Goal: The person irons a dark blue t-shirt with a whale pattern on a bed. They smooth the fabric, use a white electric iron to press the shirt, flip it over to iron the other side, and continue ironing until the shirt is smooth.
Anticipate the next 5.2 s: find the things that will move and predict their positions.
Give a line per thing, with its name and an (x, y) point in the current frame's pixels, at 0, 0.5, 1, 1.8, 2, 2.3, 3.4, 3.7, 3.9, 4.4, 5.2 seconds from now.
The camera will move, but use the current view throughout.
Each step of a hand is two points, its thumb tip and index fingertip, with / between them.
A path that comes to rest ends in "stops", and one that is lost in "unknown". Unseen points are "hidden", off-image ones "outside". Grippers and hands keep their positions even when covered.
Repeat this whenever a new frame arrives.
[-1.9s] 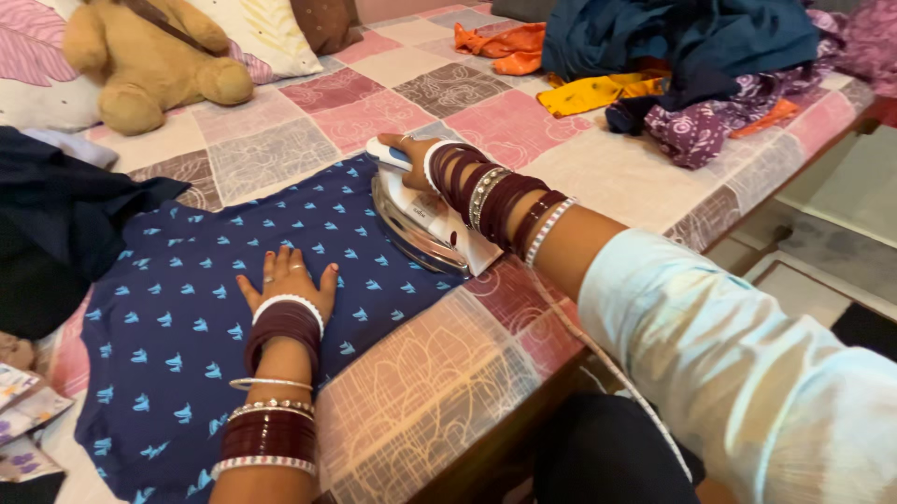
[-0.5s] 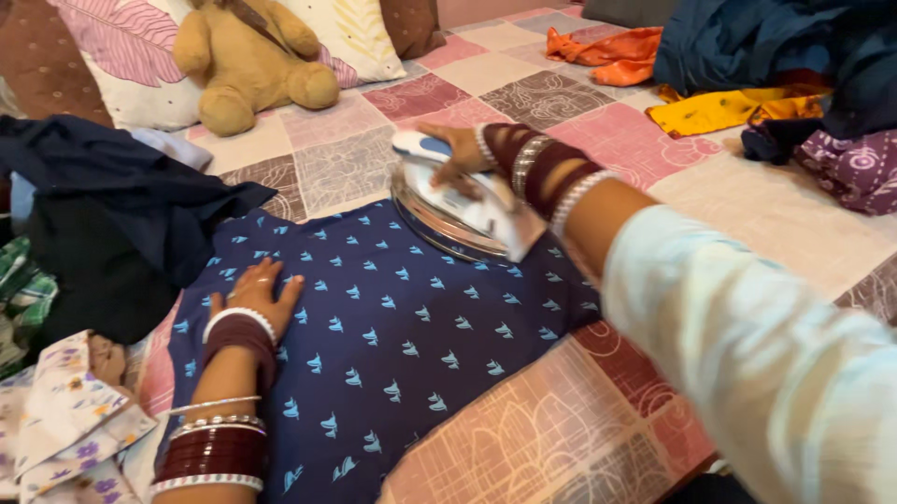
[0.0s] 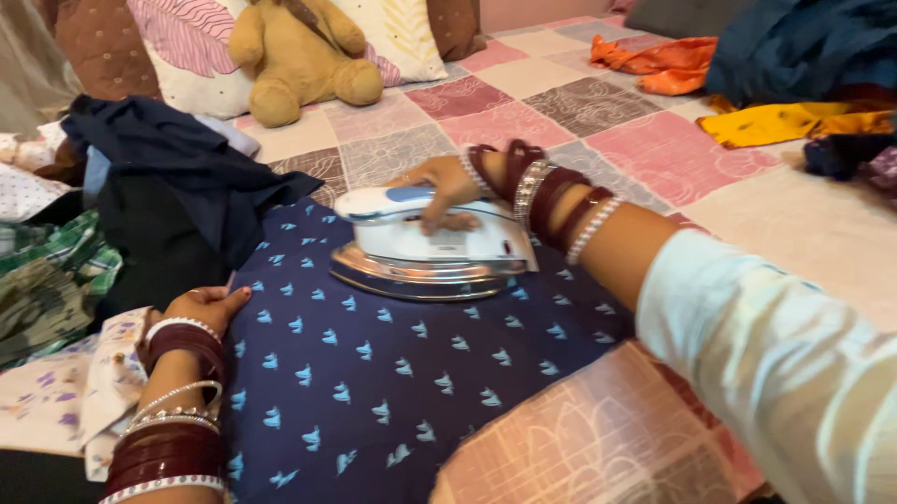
white electric iron: (432, 248) (383, 260) (325, 267) (301, 283) (302, 282) (355, 334) (317, 365) (326, 402) (298, 384) (342, 414) (406, 358)
left hand: (251, 289)/(231, 294) (257, 300)/(246, 294) (240, 305)/(236, 311) (239, 319)/(237, 319) (235, 319)/(237, 319) (221, 322)/(220, 315) (142, 310)/(210, 299) (133, 318)/(202, 301) (118, 320)/(196, 301) (121, 337)/(188, 314) (255, 300)/(250, 287)
right hand: (431, 234)/(376, 203) (380, 237)/(337, 206) (319, 241)/(260, 204) (293, 256)/(234, 213) (292, 263)/(231, 209) (316, 319)/(271, 245) (221, 311)/(258, 248) (223, 349)/(252, 280) (200, 332)/(236, 265) (280, 368)/(253, 298) (354, 299)/(343, 240)

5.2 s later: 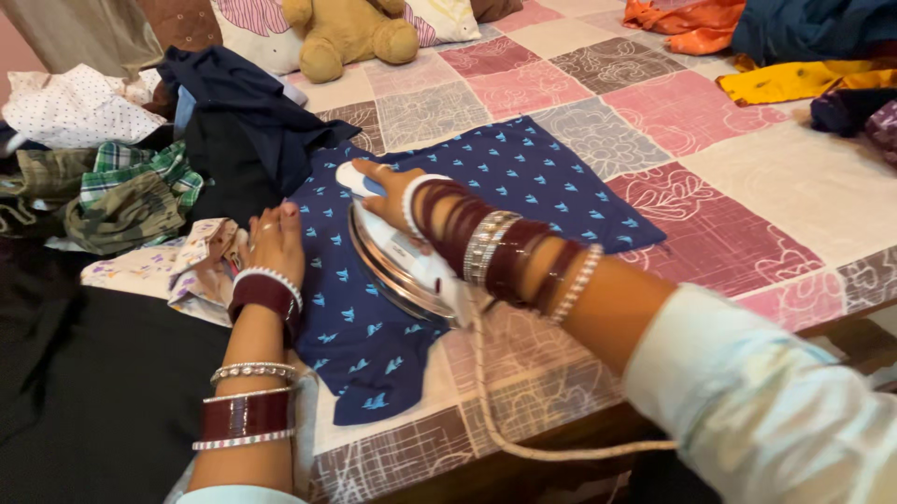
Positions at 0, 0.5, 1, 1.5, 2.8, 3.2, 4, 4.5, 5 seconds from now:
white electric iron: (404, 255) (459, 243) (482, 225) (510, 212) (546, 177) (497, 132) (496, 150) (370, 157) (439, 146)
left hand: (288, 208)/(283, 205) (325, 188)/(352, 199) (393, 199)/(377, 200) (441, 215)/(407, 198) (469, 207)/(431, 179) (427, 186)/(394, 167) (303, 210)/(277, 199) (271, 210)/(258, 207) (267, 217)/(259, 217)
right hand: (363, 202)/(356, 158) (429, 195)/(417, 151) (445, 174)/(434, 133) (479, 159)/(471, 120) (525, 141)/(510, 100) (474, 93)/(468, 56) (497, 133)/(492, 104) (365, 134)/(356, 106) (435, 130)/(427, 99)

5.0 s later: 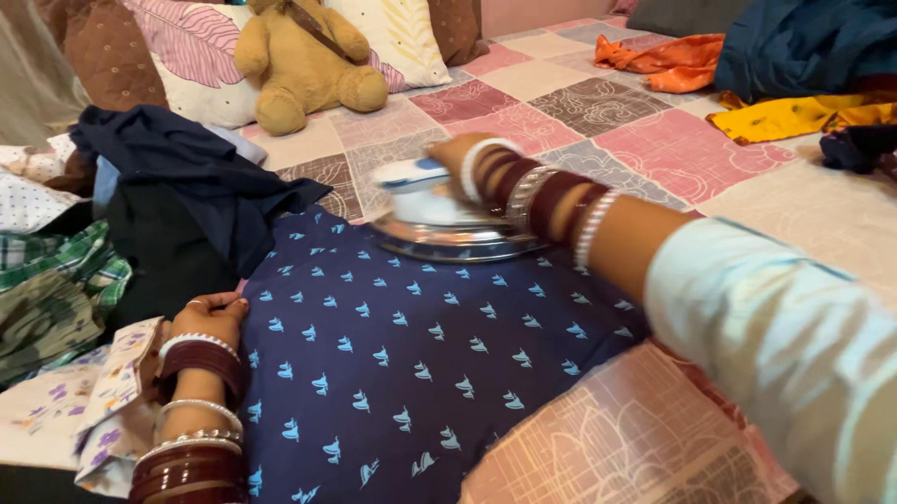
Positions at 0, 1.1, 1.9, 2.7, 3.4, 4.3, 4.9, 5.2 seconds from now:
white electric iron: (451, 213) (344, 264) (310, 259) (398, 285) (396, 284) (377, 280) (316, 242) (336, 255)
left hand: (244, 302)/(233, 302) (249, 299)/(239, 300) (248, 305)/(252, 281) (274, 272)/(294, 226) (279, 232)/(268, 237) (269, 243)/(254, 216) (263, 296)/(255, 294) (253, 292)/(248, 293)
right hand: (446, 195)/(434, 160) (332, 241)/(339, 221) (313, 227)/(273, 179) (384, 248)/(336, 196) (387, 250)/(338, 199) (363, 244)/(316, 194) (304, 214)/(271, 164) (312, 241)/(269, 186)

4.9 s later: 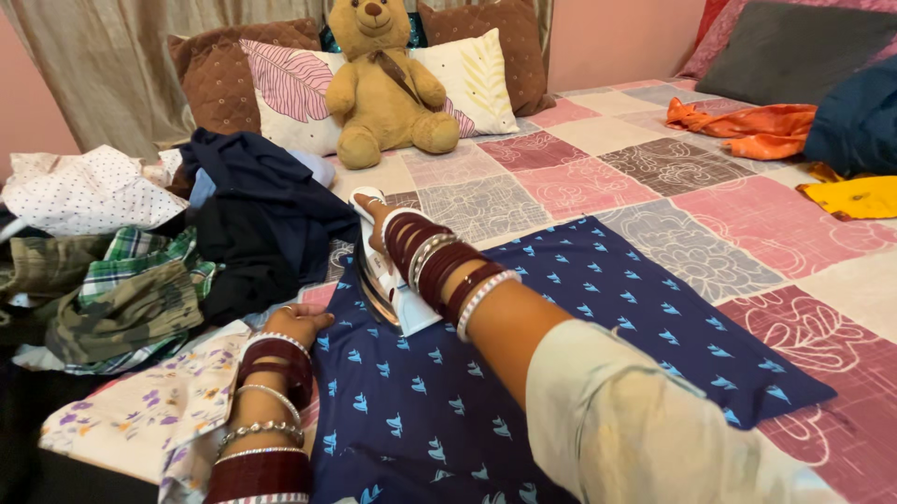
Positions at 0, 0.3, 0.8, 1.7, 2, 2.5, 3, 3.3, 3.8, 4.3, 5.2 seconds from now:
white electric iron: (388, 273) (409, 289) (378, 281) (447, 331) (397, 306) (484, 379) (402, 340) (456, 399) (409, 395) (538, 364) (575, 342)
left hand: (329, 320)/(321, 317) (320, 315)/(315, 315) (328, 320)/(318, 323) (319, 326)/(314, 329) (326, 333)/(312, 329) (321, 328)/(310, 320) (239, 277)/(268, 286) (247, 277)/(288, 292) (228, 276)/(280, 278) (384, 288)/(393, 289) (429, 286)/(386, 299)
right hand: (381, 245)/(356, 195) (389, 274)/(355, 217) (359, 264)/(328, 210) (439, 320)/(377, 262) (385, 296)/(333, 236) (475, 375)/(402, 295) (363, 313)/(331, 257) (431, 382)/(372, 306) (370, 366)/(330, 293) (517, 327)/(485, 259) (553, 298)/(524, 239)

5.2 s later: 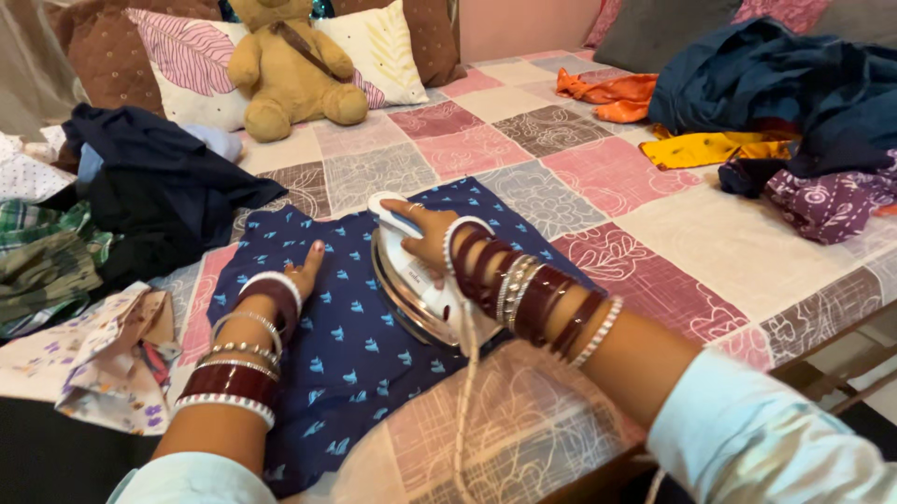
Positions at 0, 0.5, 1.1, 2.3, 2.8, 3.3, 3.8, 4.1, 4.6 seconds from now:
white electric iron: (428, 280) (400, 235) (456, 224) (498, 215) (492, 206) (475, 262) (336, 294) (478, 282) (441, 325)
left hand: (322, 249)/(288, 264) (329, 218)/(340, 229) (411, 235)/(395, 236) (448, 267)/(418, 237) (447, 262)/(418, 234) (294, 295)/(272, 277) (155, 282)/(205, 278) (167, 286)/(184, 278) (175, 284)/(233, 288)
right hand: (407, 245)/(383, 199) (396, 206)/(373, 166) (452, 194)/(428, 156) (489, 186)/(470, 147) (473, 186)/(474, 131) (485, 249)/(451, 241) (305, 276)/(306, 242) (474, 264)/(462, 227) (441, 302)/(421, 272)

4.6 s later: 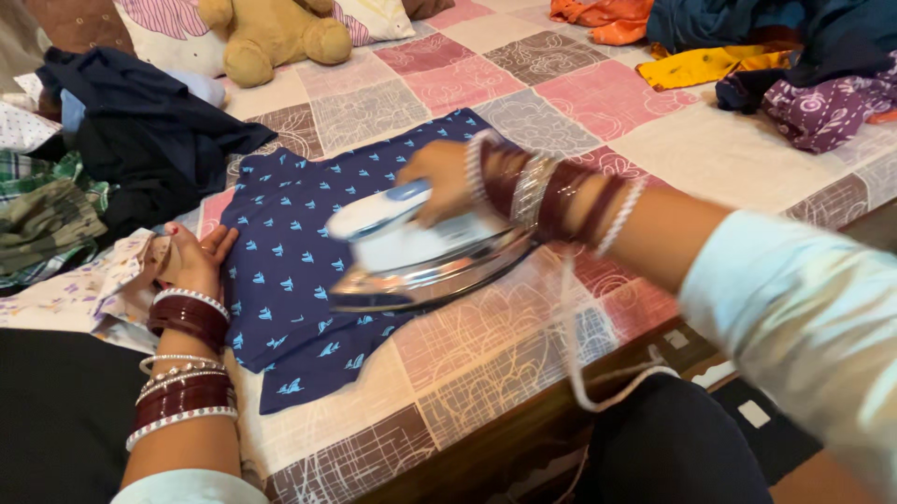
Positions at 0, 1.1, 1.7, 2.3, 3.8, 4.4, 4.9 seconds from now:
white electric iron: (428, 249) (316, 278) (347, 269) (398, 229) (494, 182) (522, 168) (583, 162)
left hand: (168, 224)/(227, 229) (110, 245)/(208, 222) (177, 232)/(219, 212) (288, 228)/(272, 223) (422, 211)/(381, 192) (409, 210)/(363, 190) (410, 213)/(367, 194)
right hand: (426, 225)/(406, 199) (284, 262)/(236, 203) (314, 234)/(295, 169) (384, 187)/(363, 142) (489, 142)/(465, 103) (513, 128)/(488, 90) (565, 124)/(533, 88)

